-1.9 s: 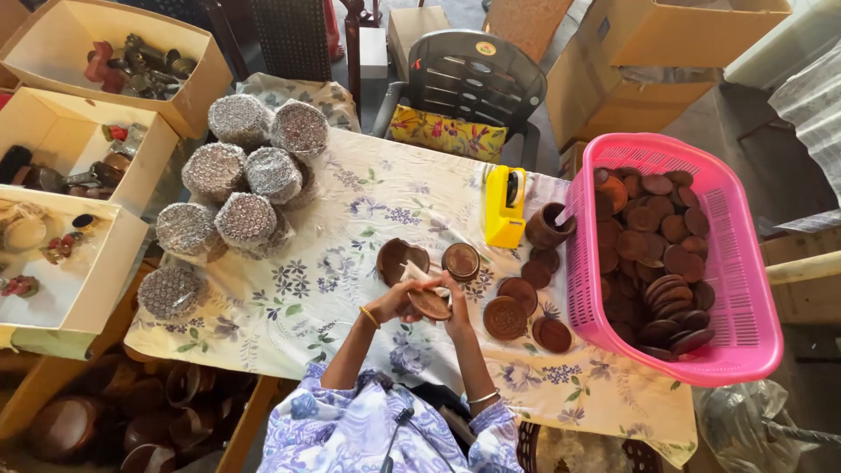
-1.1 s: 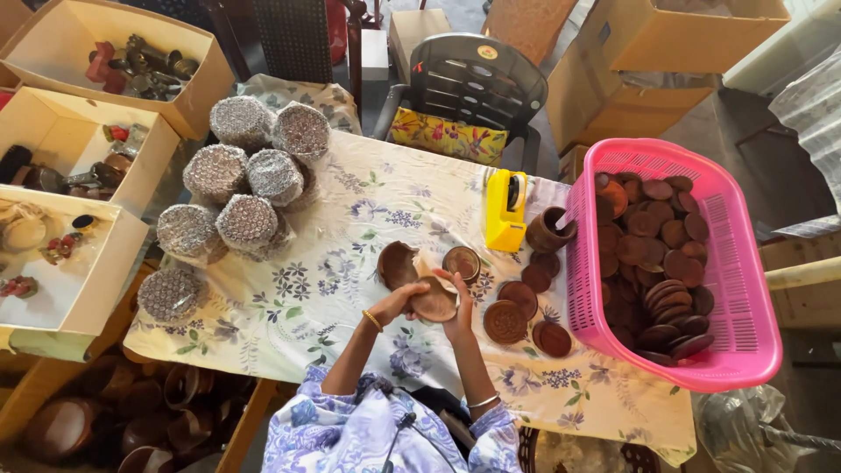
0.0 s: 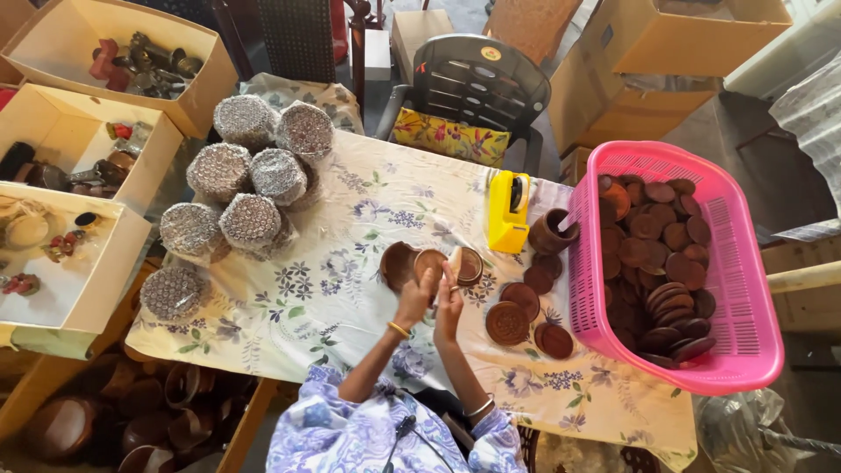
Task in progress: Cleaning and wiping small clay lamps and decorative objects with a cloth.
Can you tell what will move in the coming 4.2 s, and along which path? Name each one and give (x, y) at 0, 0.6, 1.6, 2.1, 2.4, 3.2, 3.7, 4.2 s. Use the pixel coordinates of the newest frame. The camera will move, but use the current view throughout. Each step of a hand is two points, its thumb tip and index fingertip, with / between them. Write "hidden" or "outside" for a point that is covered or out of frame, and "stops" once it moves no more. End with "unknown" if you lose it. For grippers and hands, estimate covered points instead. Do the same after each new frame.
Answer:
round wooden coaster: (431, 269) (425, 291) (428, 281) (436, 307) (408, 264) (431, 297) (423, 288) (423, 263)
small stained white cloth: (452, 267) (440, 272) (439, 269) (429, 281) (428, 271) (450, 308) (443, 294) (430, 294)
left hand: (431, 271)/(432, 288) (423, 278)/(429, 308) (427, 268)/(431, 288) (433, 292)/(431, 308) (404, 260)/(421, 267) (432, 287)/(427, 311) (408, 257)/(413, 277) (407, 253)/(415, 260)
right hand: (446, 279)/(446, 263) (445, 284)/(441, 256) (444, 269)/(438, 260) (452, 268)/(426, 272) (431, 274)/(426, 278) (452, 286)/(448, 292) (446, 280)/(441, 283) (439, 278)/(432, 286)

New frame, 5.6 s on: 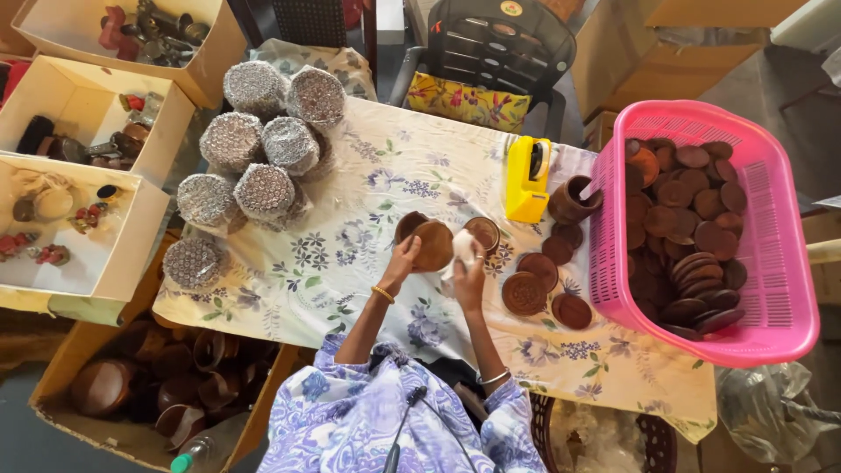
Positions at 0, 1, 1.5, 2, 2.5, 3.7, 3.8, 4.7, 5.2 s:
small stained white cloth: (460, 255) (450, 257) (447, 255) (441, 254) (434, 255) (436, 247) (442, 252) (444, 259) (433, 265)
left hand: (417, 236)/(425, 233) (432, 248)/(435, 237) (429, 250)/(433, 237) (428, 253)/(431, 242) (417, 247)/(431, 247) (440, 268)/(442, 249) (438, 266)/(446, 254) (432, 250)/(431, 241) (416, 241)/(419, 240)
right hand: (458, 257)/(472, 238) (484, 252)/(466, 228) (451, 254)/(484, 240) (472, 250)/(462, 237) (448, 259)/(462, 239) (434, 259)/(443, 242) (440, 257)/(450, 242) (454, 257)/(462, 254) (456, 272)/(446, 271)

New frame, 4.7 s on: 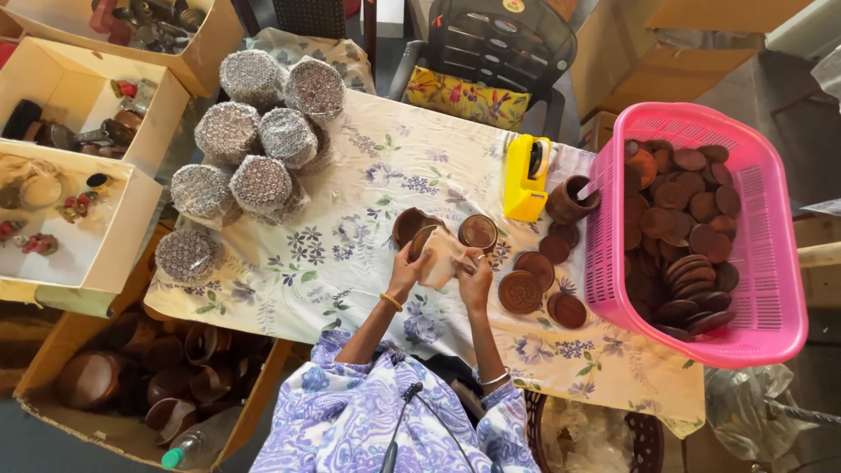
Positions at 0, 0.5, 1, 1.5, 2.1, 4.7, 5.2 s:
round wooden coaster: (426, 244) (423, 239) (417, 241) (433, 261) (461, 304) hidden (512, 319)
small stained white cloth: (443, 259) (432, 265) (459, 253) (439, 258) (473, 302) hidden (537, 327)
small dark wooden holder: hidden hidden hidden hidden hidden (143, 385) (286, 249)
left hand: (431, 250)/(430, 241) (416, 240)/(419, 239) (409, 242)/(409, 235) (417, 244)/(439, 256) (214, 332)/(228, 321) (164, 368)/(159, 373) (314, 276)/(319, 270)
right hand: (453, 257)/(462, 254) (455, 272)/(445, 271) (459, 256)/(470, 249) (420, 271)/(442, 236) (457, 303)/(460, 294) unknown

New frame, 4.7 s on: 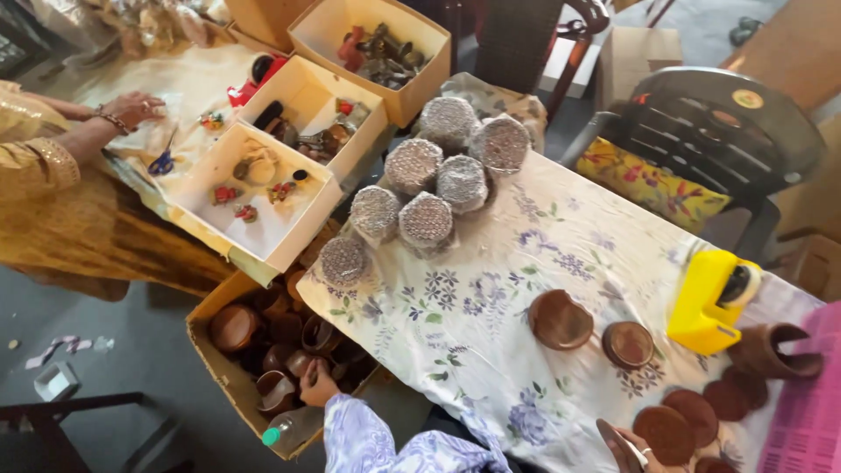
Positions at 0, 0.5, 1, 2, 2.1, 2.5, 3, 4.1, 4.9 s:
round wooden coaster: hidden outside outside (591, 342) (600, 324) (550, 236) (531, 420) (593, 387) (586, 404)
small stained white cloth: hidden outside outside (553, 423) (542, 413) (560, 408) (579, 402) (590, 393) (625, 398)
small dark wooden holder: (310, 368) (492, 332) (515, 317) (545, 354) stops
left hand: (319, 356)/(313, 358) (476, 350)/(484, 348) (506, 327)/(513, 322) (586, 328)/(587, 317) (580, 297)/(580, 285) (544, 219)/(549, 202) (543, 434)/(544, 428) (573, 372)/(580, 388) (589, 417)/(596, 393)

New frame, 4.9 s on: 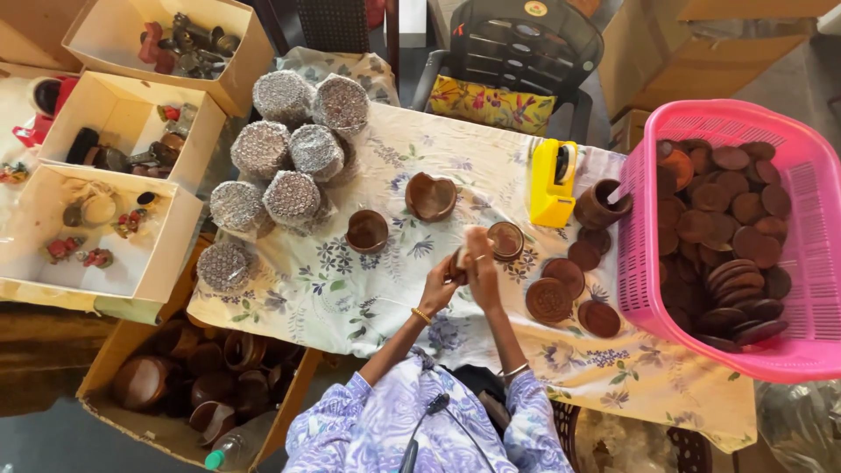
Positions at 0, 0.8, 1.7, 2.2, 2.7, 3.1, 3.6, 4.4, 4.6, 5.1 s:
round wooden coaster: (459, 267) (459, 250) (450, 269) (454, 271) (460, 269) (460, 276) (470, 283) (466, 276) (462, 246) (471, 266)
small stained white cloth: (474, 243) (459, 271) (465, 253) (456, 254) (472, 248) (471, 250) (488, 266) (480, 263) (485, 242) (487, 261)
left hand: (464, 275)/(463, 254) (451, 263)/(457, 242) (455, 273)/(452, 261) (455, 280)/(451, 279) (471, 278)/(467, 277) (466, 287)/(457, 284) (474, 252)/(467, 278) (463, 246)/(468, 261) (445, 229)/(452, 251) (464, 246)/(472, 257)
right hand: (464, 256)/(467, 232) (466, 263)/(461, 257) (462, 259)/(463, 247) (460, 263)/(456, 243) (472, 257)/(473, 233) (472, 264)/(470, 242) (487, 259)/(493, 241) (484, 258)/(477, 245) (479, 253)/(477, 235) (490, 258)/(483, 248)

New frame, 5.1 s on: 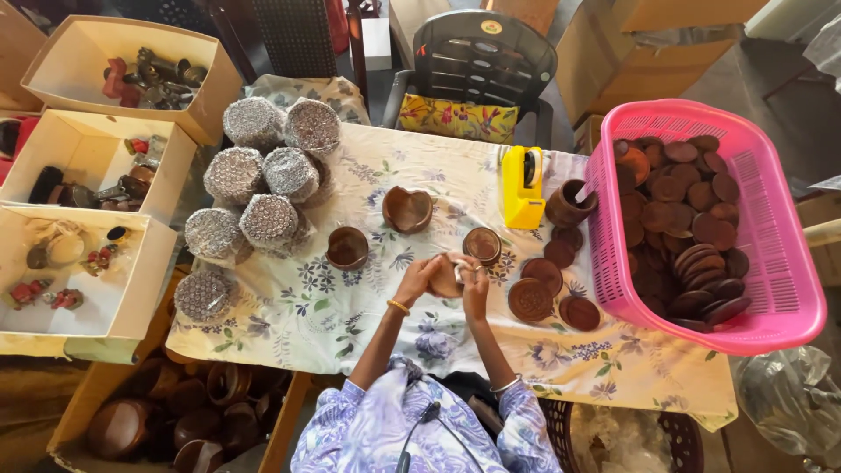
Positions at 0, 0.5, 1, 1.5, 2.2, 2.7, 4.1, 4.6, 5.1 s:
round wooden coaster: (447, 277) (438, 285) (434, 289) (443, 286) (440, 281) (440, 278) (442, 275) (437, 266) (438, 257)
small stained white cloth: (461, 271) (450, 277) (448, 283) (457, 282) (451, 278) (457, 277) (456, 278) (464, 259) hidden
left hand: (438, 258)/(447, 268) (432, 266)/(435, 285) (427, 266)/(433, 283) (434, 269)/(442, 287) (430, 263)/(431, 285) (426, 261)/(429, 280) (439, 272)/(441, 278) (433, 261)/(441, 274) (423, 253)/(443, 255)
right hand: (464, 268)/(457, 259) (468, 269)/(450, 261) (455, 276)/(442, 270) (463, 278)/(454, 269) (452, 273)/(443, 263) (456, 271)/(449, 264) (459, 277)/(454, 273) (453, 272)/(455, 251) (434, 279)/(437, 252)

